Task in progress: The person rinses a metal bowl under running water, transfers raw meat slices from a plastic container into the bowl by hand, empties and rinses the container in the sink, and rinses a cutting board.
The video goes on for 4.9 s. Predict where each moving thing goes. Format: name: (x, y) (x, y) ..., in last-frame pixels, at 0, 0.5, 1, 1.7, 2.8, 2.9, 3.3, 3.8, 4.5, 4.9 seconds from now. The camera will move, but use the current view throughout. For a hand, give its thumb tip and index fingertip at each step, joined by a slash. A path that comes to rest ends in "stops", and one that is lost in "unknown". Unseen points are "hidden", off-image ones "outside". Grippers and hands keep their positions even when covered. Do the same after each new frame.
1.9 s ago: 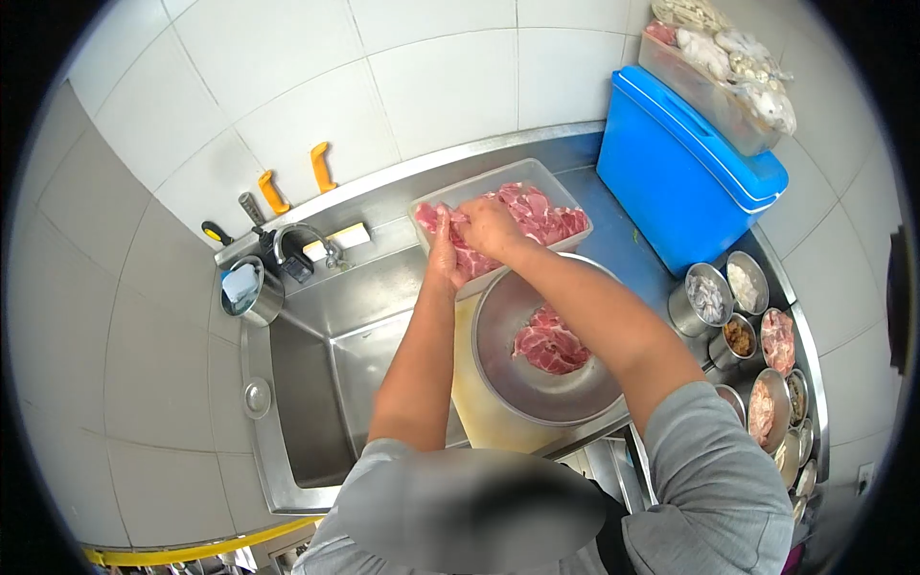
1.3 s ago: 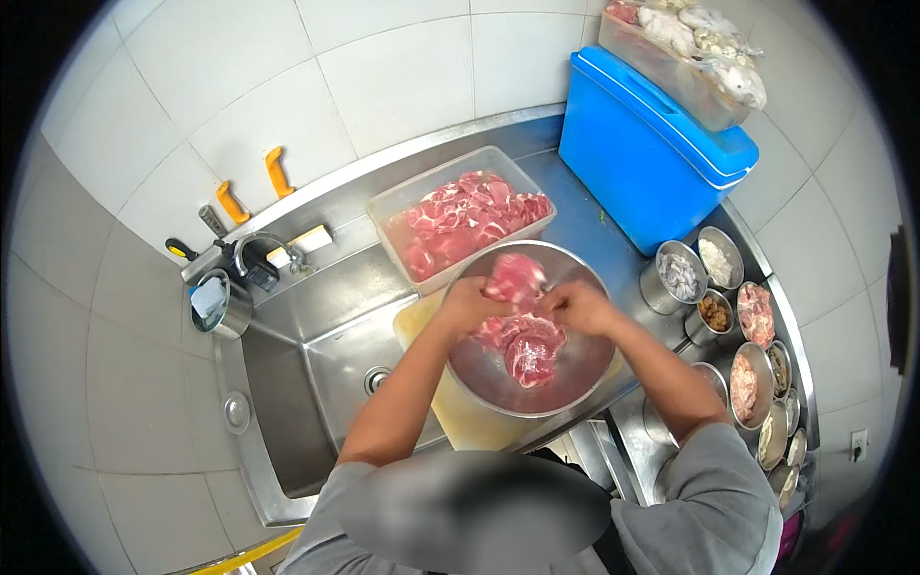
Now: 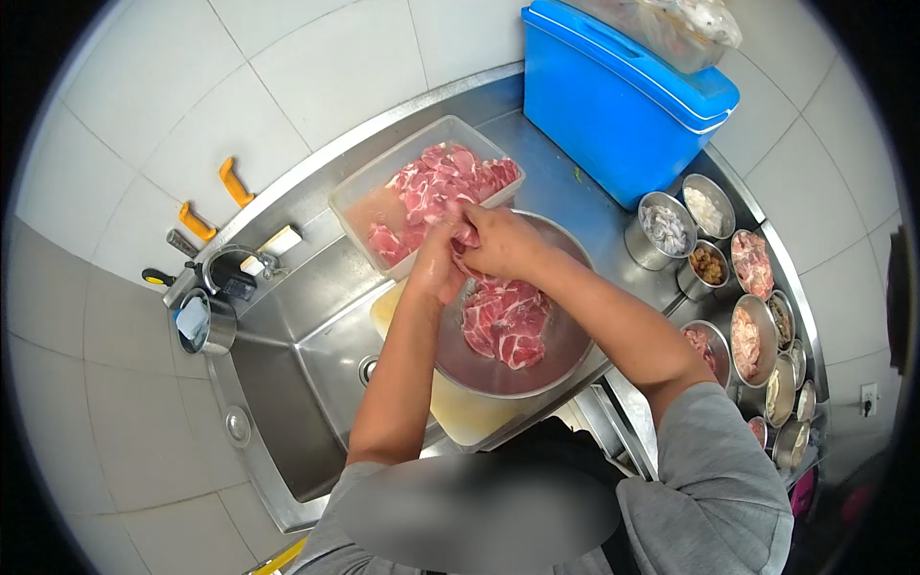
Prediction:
marbled raw meat slice: (463, 239) (527, 243) (535, 267) (531, 313) (531, 313) hidden hidden hidden hidden hidden
handful of raw meat slices: hidden hidden hidden hidden (469, 239) (493, 276) (505, 293) stops
left hand: (450, 210)/(466, 208) (481, 248)/(467, 226) (471, 255)/(465, 256) (414, 226)/(403, 201) (457, 234)/(470, 210) (471, 227)/(480, 203) (458, 221)/(445, 173) (428, 229)/(409, 193) (401, 199)/(402, 195) (414, 232)/(402, 209)
right hand: (470, 247)/(465, 214) (536, 221)/(516, 232) (540, 271)/(530, 253) (608, 297)/(604, 275) (591, 286)/(587, 268) (589, 281)/(587, 262) (583, 291)/(577, 265) stops

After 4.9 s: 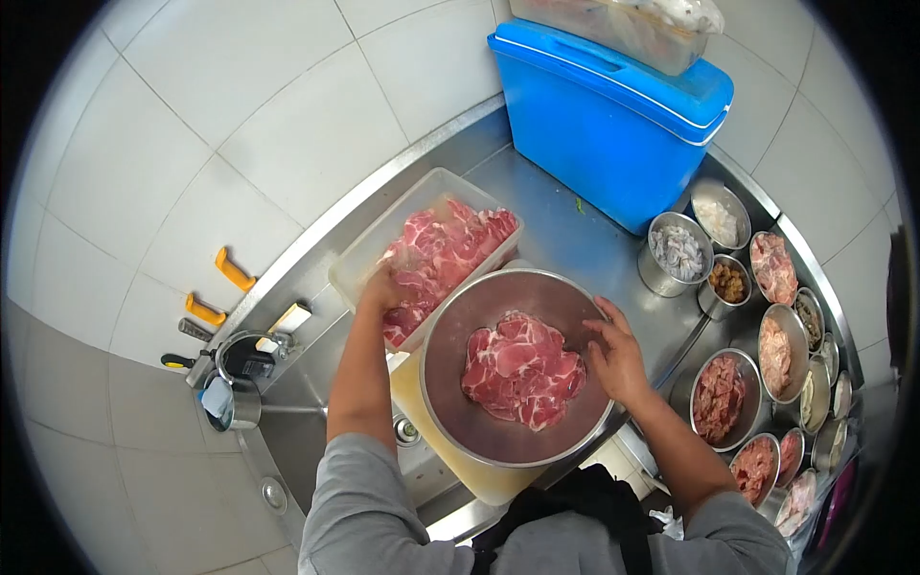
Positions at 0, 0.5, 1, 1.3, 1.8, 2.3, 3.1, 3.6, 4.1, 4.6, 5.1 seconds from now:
handful of raw meat slices: hidden (406, 283) (507, 326) (523, 358) (523, 358) (523, 358) hidden hidden hidden hidden hidden
handful of raw meat slices: hidden hidden hidden hidden (417, 266) (388, 277) (505, 337) stops
handful of raw meat slices: hidden hidden hidden hidden hidden hidden (443, 233) (452, 300) (502, 392) hidden hidden
left hand: (418, 301)/(404, 276) (400, 288)/(393, 285) (471, 333)/(482, 318) (414, 301)/(411, 276) (436, 281)/(429, 268) (383, 279)/(373, 267) (439, 235)/(430, 225) (435, 315)/(436, 280) (409, 319)/(403, 310) (463, 247)/(451, 247) (458, 259)/(455, 238)

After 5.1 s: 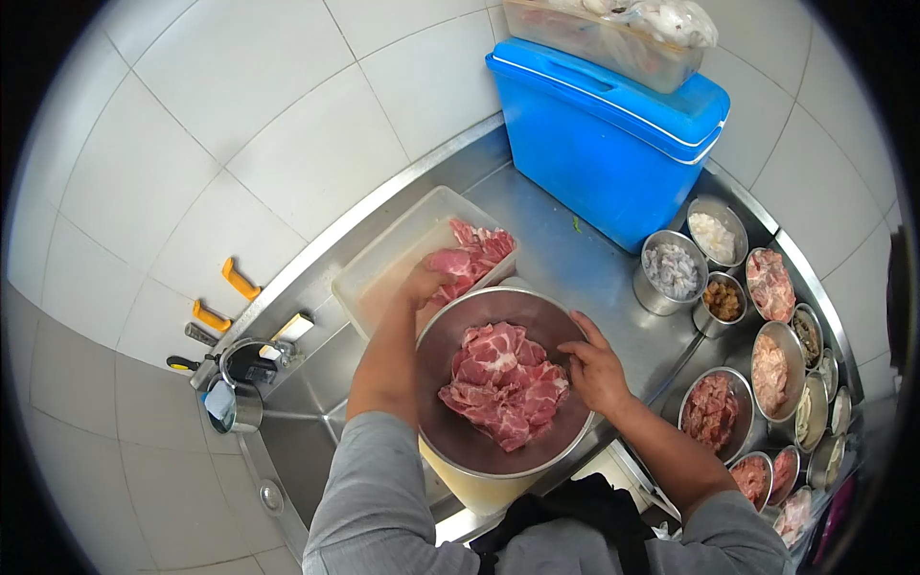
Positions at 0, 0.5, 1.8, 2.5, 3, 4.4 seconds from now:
handful of raw meat slices: (450, 266) (405, 291) (421, 272) (428, 268) (426, 281) (523, 355)
left hand: (454, 276)/(452, 255) (383, 286)/(378, 284) (440, 322)/(433, 302) (442, 309)/(430, 294) (421, 298)/(420, 297) (415, 289)/(411, 279)

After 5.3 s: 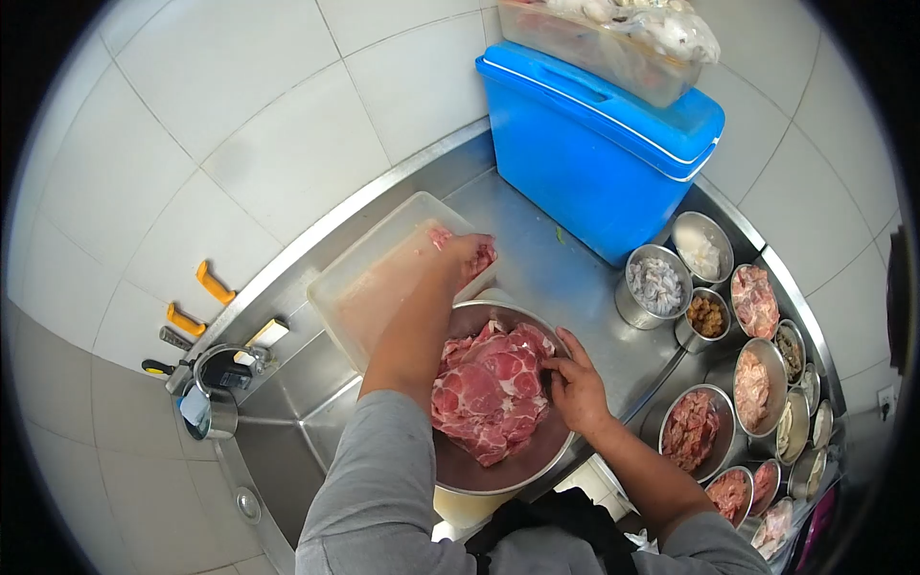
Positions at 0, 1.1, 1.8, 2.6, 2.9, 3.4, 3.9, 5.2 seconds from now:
clear plastic container: (402, 279) (402, 279) (402, 279) (402, 279) (402, 279) (402, 279) (402, 279) (244, 407)
handful of raw meat slices: hidden (421, 277) (379, 303) (514, 440) (514, 440) (514, 440) (514, 440) hidden
left hand: (486, 235)/(487, 243) (420, 293)/(429, 275) (378, 326)/(375, 310) (403, 284)/(401, 270) (401, 359)/(408, 345) (385, 365)/(388, 355) (370, 299)/(375, 288) (305, 385)/(323, 372)
right hand: (559, 375)/(547, 364) (556, 377)/(545, 365) (560, 377)/(547, 366) (561, 377)/(549, 366) (558, 375)/(548, 366) (559, 376)/(549, 367) (558, 376)/(549, 366) (287, 429)/(258, 420)

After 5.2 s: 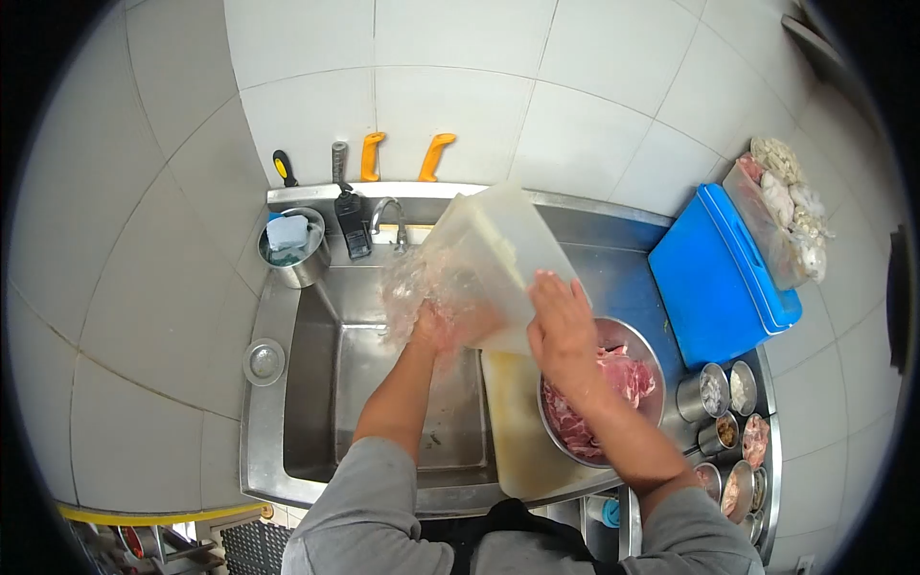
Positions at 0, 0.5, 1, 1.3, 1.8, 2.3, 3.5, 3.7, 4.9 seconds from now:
large metal bowl: (604, 391) (604, 391) (604, 391) (604, 391) (604, 391) (604, 391) (591, 395) (581, 398) (579, 404)
clear plastic container: (493, 270) (491, 269) (440, 342) (415, 342) (489, 251) (555, 241) (568, 265) stops
left hand: (432, 297)/(455, 299) (428, 269)/(455, 276) (373, 311)/(401, 312) (329, 361)/(350, 369) (421, 372)/(405, 349) (433, 292)/(429, 272) (587, 380)/(540, 368) (580, 374)/(537, 370) (566, 406)/(513, 373)
right hand: (542, 315)/(533, 291) (514, 346)/(560, 281) (463, 420)/(517, 366) (454, 339)/(490, 325) (537, 331)/(558, 276) (616, 269)/(632, 255) (662, 400)/(662, 405) (656, 401)/(653, 405) (646, 418)/(643, 394)

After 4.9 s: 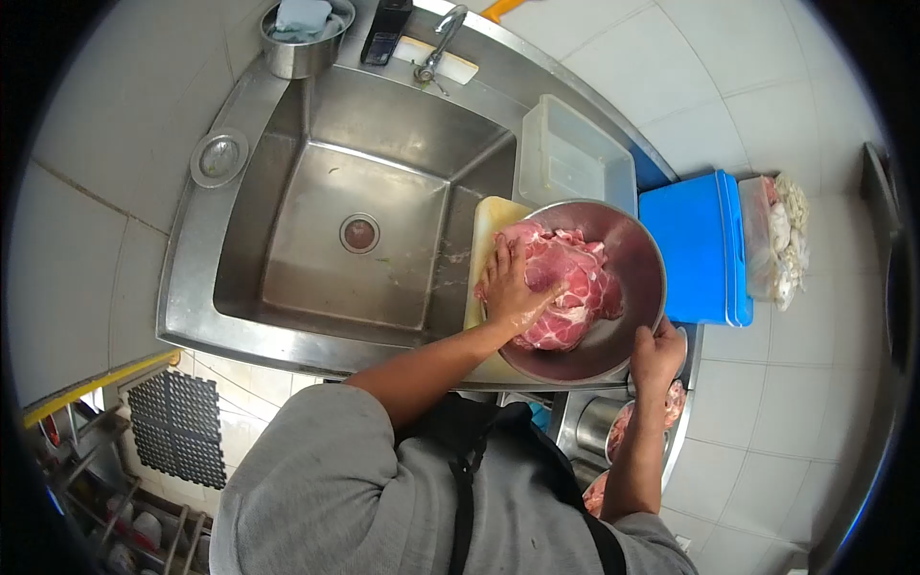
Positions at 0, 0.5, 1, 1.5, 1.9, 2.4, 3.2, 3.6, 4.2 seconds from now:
large metal bowl: (575, 292) (570, 282) (566, 277) (576, 292) (589, 307) (579, 295) (563, 280) stops
left hand: (565, 288)/(517, 236) (568, 289)/(532, 226) (565, 284)/(527, 224) (580, 297)/(550, 238) (586, 290)/(588, 240) (573, 282)/(550, 248) (563, 272)/(545, 238) stops
right hand: (645, 330)/(645, 307) (638, 329)/(637, 325) (633, 321)/(636, 324) (649, 330)/(646, 325) (633, 351)/(632, 354) (641, 336)/(637, 331) (625, 320)/(630, 331) stops

